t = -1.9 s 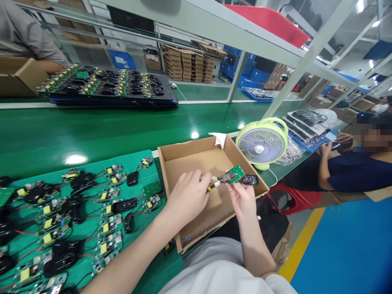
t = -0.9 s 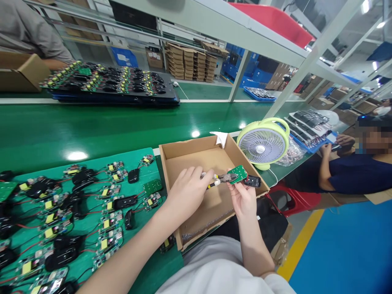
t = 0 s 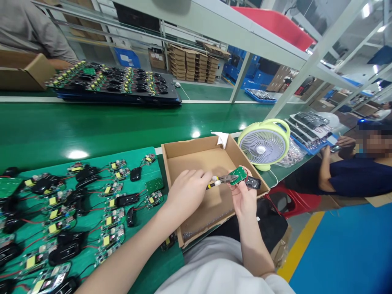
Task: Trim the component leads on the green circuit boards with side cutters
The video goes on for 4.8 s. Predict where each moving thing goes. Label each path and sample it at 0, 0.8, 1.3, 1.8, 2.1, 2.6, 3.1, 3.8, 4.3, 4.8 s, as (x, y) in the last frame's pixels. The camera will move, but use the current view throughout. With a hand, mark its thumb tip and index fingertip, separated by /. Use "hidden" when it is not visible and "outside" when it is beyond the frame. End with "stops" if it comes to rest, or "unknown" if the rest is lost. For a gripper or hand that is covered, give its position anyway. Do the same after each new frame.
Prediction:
left hand: (194, 181)/(205, 184) (199, 180)/(210, 179) (199, 180)/(209, 181) (198, 179)/(209, 179) (198, 180)/(208, 182) (200, 182)/(207, 185) (201, 181)/(210, 181) (201, 181)/(208, 185) (201, 180)/(211, 177) (199, 182)/(209, 179)

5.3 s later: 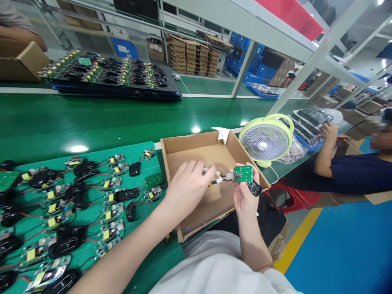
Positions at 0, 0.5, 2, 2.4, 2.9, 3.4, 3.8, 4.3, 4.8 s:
left hand: (199, 176)/(209, 174) (200, 176)/(207, 177) (206, 186)/(215, 171) (210, 188)/(216, 166) (212, 186)/(216, 173) (215, 190)/(219, 176) (211, 186)/(220, 178) (210, 184)/(214, 177) (204, 176)/(205, 180)
right hand: (241, 180)/(246, 166) (241, 182)/(247, 167) (242, 181)/(245, 166) (244, 180)/(245, 165) (247, 177)/(249, 160) (249, 179)/(250, 162) (250, 180)/(250, 163) (252, 180)/(251, 163) (249, 182)/(250, 165)

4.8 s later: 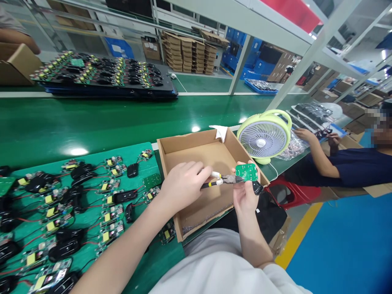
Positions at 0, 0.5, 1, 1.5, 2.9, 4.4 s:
side cutters with taped handles: (218, 179) (218, 180) (218, 179) (218, 179) (151, 147) (164, 147)
left hand: (201, 175)/(203, 179) (194, 174)/(201, 179) (205, 184)/(206, 177) (212, 186)/(215, 176) (146, 139)/(162, 142) (154, 140)/(171, 134)

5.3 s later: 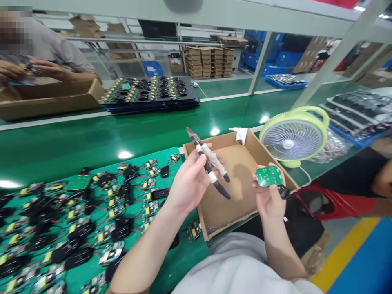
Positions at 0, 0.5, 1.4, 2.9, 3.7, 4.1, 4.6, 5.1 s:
side cutters with taped handles: (207, 158) (222, 163) (228, 174) (232, 181) stops
left hand: (207, 153)/(212, 145) (223, 164)/(229, 163) (228, 174)/(229, 175) (226, 179)/(228, 179) (227, 182)/(227, 182) stops
right hand: (271, 183)/(271, 166) (271, 184)/(269, 167) (269, 184)/(269, 167) (261, 185)/(271, 168) (259, 186)/(268, 169) stops

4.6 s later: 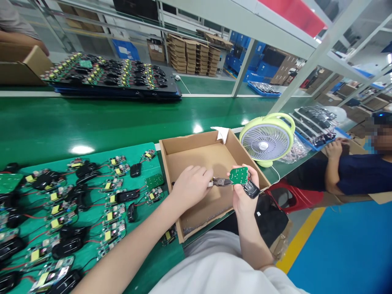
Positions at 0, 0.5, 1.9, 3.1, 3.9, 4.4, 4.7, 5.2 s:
right hand: (234, 184)/(244, 168) (235, 185)/(245, 168) (233, 188)/(241, 170) (244, 189)/(244, 170) (245, 186)/(245, 171) (244, 186)/(245, 171) (242, 187)/(243, 172) (240, 186)/(241, 172)

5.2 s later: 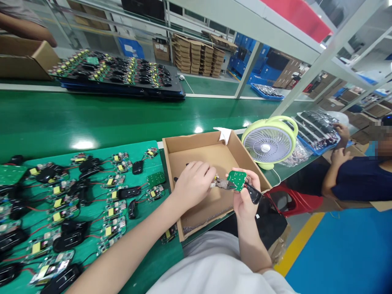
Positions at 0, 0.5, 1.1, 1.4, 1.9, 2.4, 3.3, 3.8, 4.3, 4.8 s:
right hand: (242, 187)/(243, 173) (241, 188)/(243, 173) (238, 188)/(242, 173) (238, 188)/(242, 172) (238, 189)/(241, 173) (235, 191)/(239, 173) (227, 186)/(237, 172) (226, 186)/(238, 176) (231, 185)/(239, 172) (230, 188)/(237, 175)

